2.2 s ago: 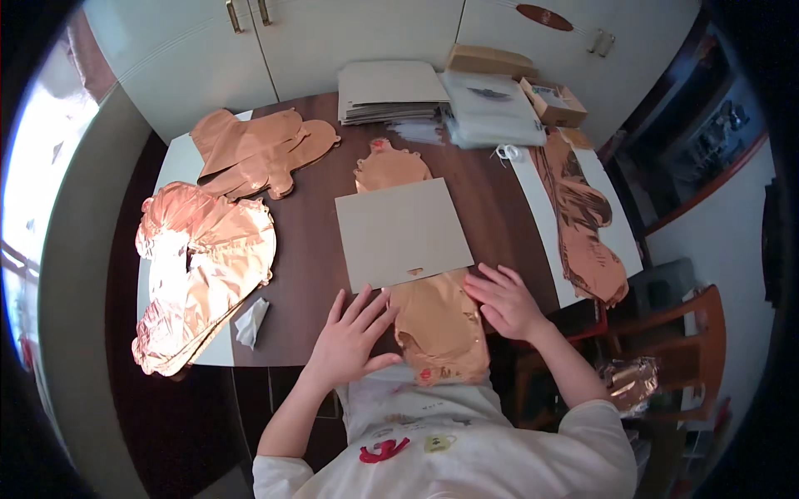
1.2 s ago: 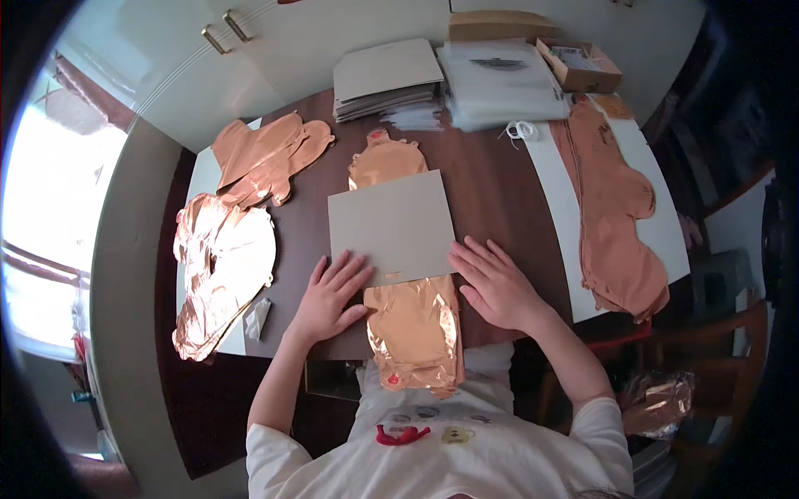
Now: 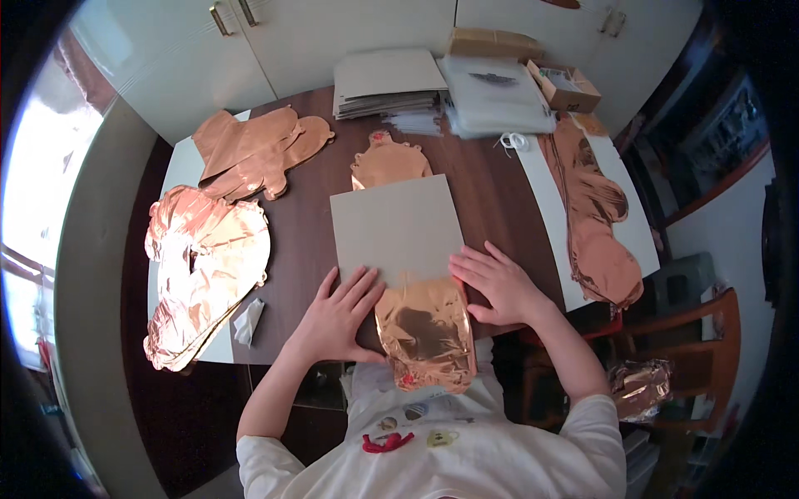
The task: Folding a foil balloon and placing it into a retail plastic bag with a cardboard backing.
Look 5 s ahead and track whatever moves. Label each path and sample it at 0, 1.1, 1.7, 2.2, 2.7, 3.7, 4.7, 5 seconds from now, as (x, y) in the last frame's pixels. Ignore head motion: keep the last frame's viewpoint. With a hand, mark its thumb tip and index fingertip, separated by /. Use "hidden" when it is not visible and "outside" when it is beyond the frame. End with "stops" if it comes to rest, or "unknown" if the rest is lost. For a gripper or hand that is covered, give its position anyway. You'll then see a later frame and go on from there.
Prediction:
rose-gold foil balloon with red valve marks: (422, 314) (420, 325) (408, 246) (405, 239) (407, 252) (407, 268) stops
grey cardboard backing sheet: (397, 231) (403, 254) (355, 250) (354, 249) (353, 262) (352, 279) (350, 290) (348, 289)
left hand: (386, 357)/(380, 282) (375, 327)/(375, 315) (378, 306)/(372, 304) (377, 300)/(368, 298) (372, 307)/(361, 309) (370, 321)/(360, 320) (431, 386)/(427, 333) unknown
right hand: (469, 306)/(453, 266) (463, 306)/(463, 290) (453, 289)/(459, 261) (456, 285)/(452, 247) (456, 299)/(458, 268) (446, 326)/(465, 278) (439, 368)/(431, 339) (447, 366)/(439, 333)

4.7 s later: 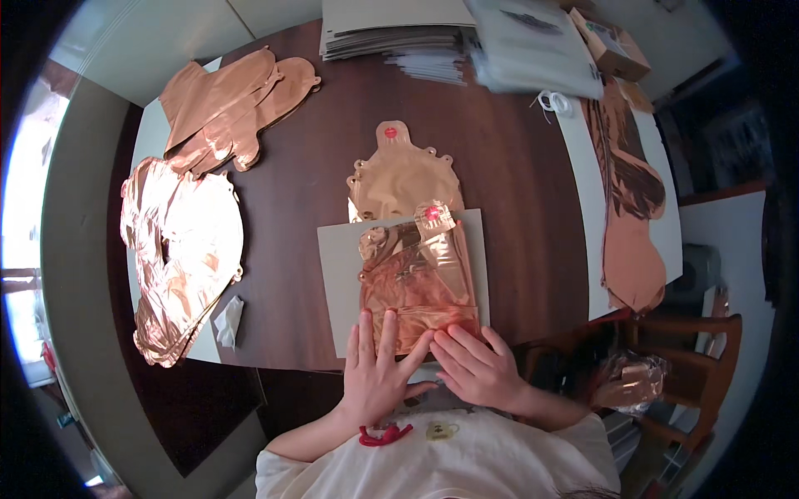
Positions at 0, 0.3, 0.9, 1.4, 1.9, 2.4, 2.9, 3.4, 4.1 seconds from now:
grey cardboard backing sheet: (342, 284) (340, 284) (338, 285) (339, 288) (339, 288) (339, 288) (339, 288) (341, 293) (519, 135)
right hand: (442, 369)/(436, 341) (451, 365)/(446, 331) (458, 351)/(449, 325) (451, 262)/(455, 217) (441, 277)/(429, 243) (424, 296)/(427, 232) (434, 199)/(445, 142) (457, 215)/(457, 201) (635, 135)/(627, 124)

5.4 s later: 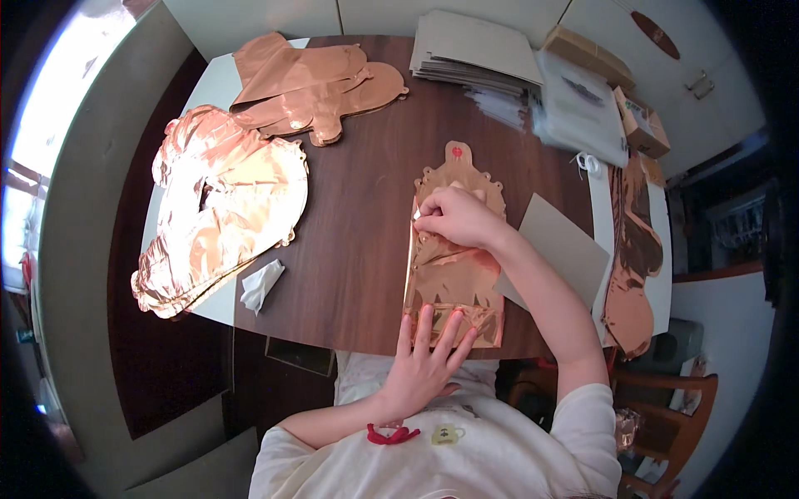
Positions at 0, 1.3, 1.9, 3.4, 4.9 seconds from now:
right hand: (417, 229)/(423, 227) (404, 305)/(410, 231) (406, 231)/(424, 174) (435, 374)/(460, 302) (521, 301)/(540, 263)

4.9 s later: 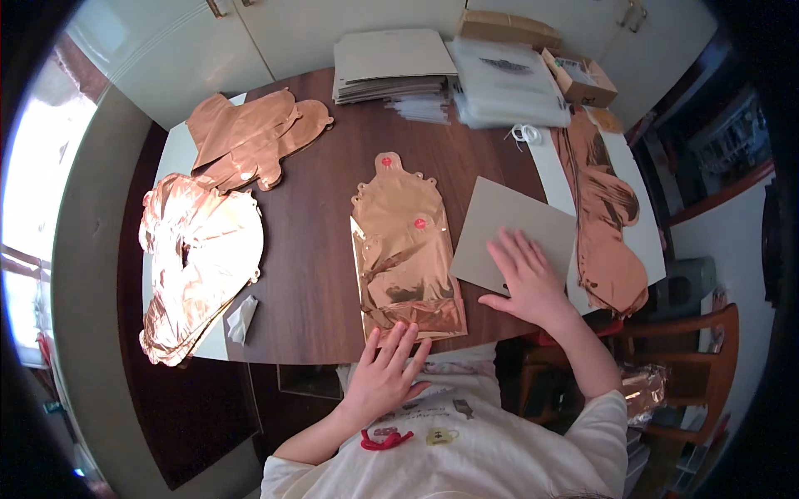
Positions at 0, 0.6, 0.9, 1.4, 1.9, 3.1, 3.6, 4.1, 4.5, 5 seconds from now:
rose-gold foil balloon with red valve marks: (404, 253) (400, 245) (400, 245) (400, 245) (400, 245) (395, 222) (391, 212) (394, 208) stops
grey cardboard backing sheet: (514, 237) (482, 300) (436, 338) (411, 369) (412, 349) (417, 313) (414, 303) stops
left hand: (426, 384)/(427, 339) (398, 382)/(370, 316) (369, 353)/(343, 295) (366, 376)/(349, 330) (373, 343)/(349, 309) (435, 337)/(419, 293) (441, 328)/(428, 278) (444, 327)/(429, 276) stops
right hand: (488, 286)/(495, 244) (494, 356)/(487, 332) (418, 426)/(407, 410) (463, 344)/(477, 294) (454, 330)/(454, 287) (449, 244)/(439, 231) (450, 243)/(438, 230) (424, 199)/(432, 159) (425, 220)/(427, 165) (425, 222)/(426, 165)

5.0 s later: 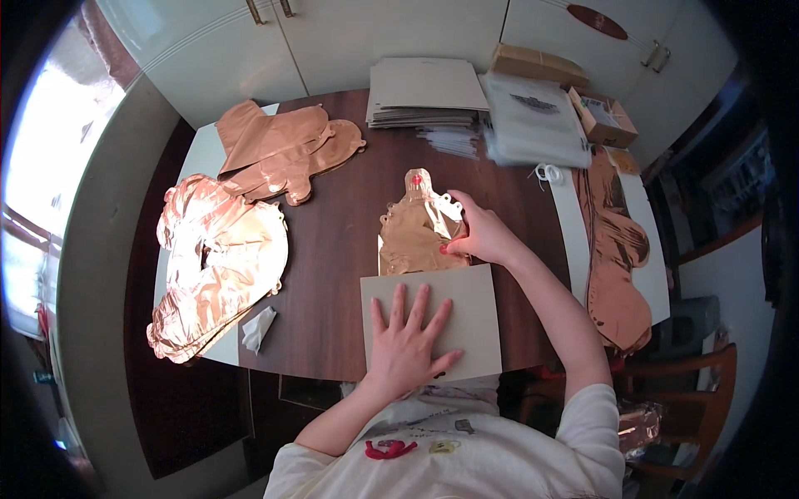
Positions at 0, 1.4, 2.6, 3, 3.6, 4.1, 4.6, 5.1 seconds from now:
rose-gold foil balloon with red valve marks: (422, 235) (423, 332) (426, 337) (428, 333) (431, 334) (428, 333) (423, 333) (426, 325)
grey cardboard backing sheet: (432, 324) (459, 369) (466, 375) (468, 374) (468, 375) (468, 374) (407, 382) (405, 371)
left hand: (458, 349)/(446, 301) (457, 369)/(447, 329) (385, 345)/(401, 325) (410, 357)/(405, 322) (430, 352)/(415, 308) (407, 347)/(402, 305) (407, 356)/(386, 298) (415, 335)/(395, 268)
right hand: (446, 252)/(451, 197) (454, 325)/(444, 312) (453, 339)/(449, 335) (454, 345)/(446, 339) (457, 351)/(446, 342) (441, 328)/(438, 300) (439, 369)/(449, 307) (438, 371)/(448, 297)

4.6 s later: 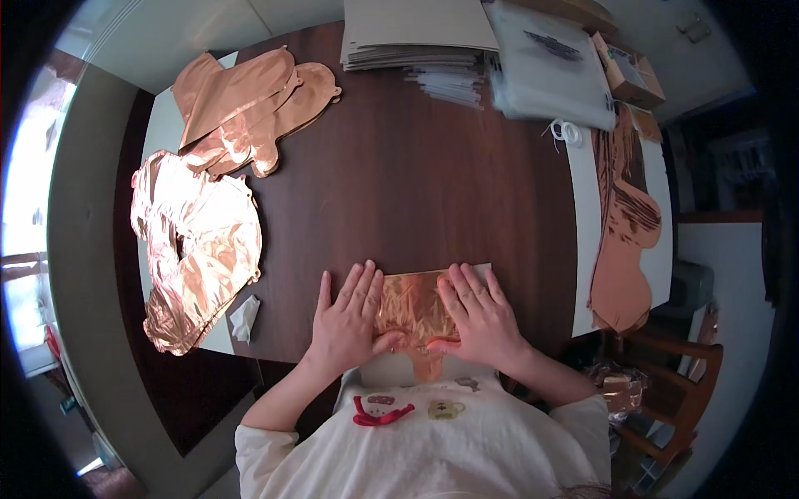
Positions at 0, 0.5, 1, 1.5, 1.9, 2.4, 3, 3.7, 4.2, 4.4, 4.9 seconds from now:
rose-gold foil balloon with red valve marks: (416, 312) (419, 300) (426, 310) (433, 332) (434, 340) (426, 320) (437, 311) (432, 310) (431, 314) (431, 310) (437, 305)
grey cardboard backing sheet: (399, 362) (398, 346) (395, 347) (410, 348) (406, 348) (401, 354) (408, 353) stops
left hand: (400, 331)/(375, 271) (407, 317)/(383, 246) (435, 322)/(452, 258) (443, 320)/(465, 274) (439, 317)/(471, 280) (437, 305)/(462, 271) stops
right hand: (432, 344)/(444, 281) (431, 344)/(442, 269) (431, 342)/(453, 260) (341, 327)/(310, 311) (259, 302)/(257, 294) (418, 375)/(409, 346) (440, 342)/(444, 326) (439, 327)/(441, 326) (436, 329)/(437, 325) (437, 330)/(435, 326) (439, 374)/(432, 336)

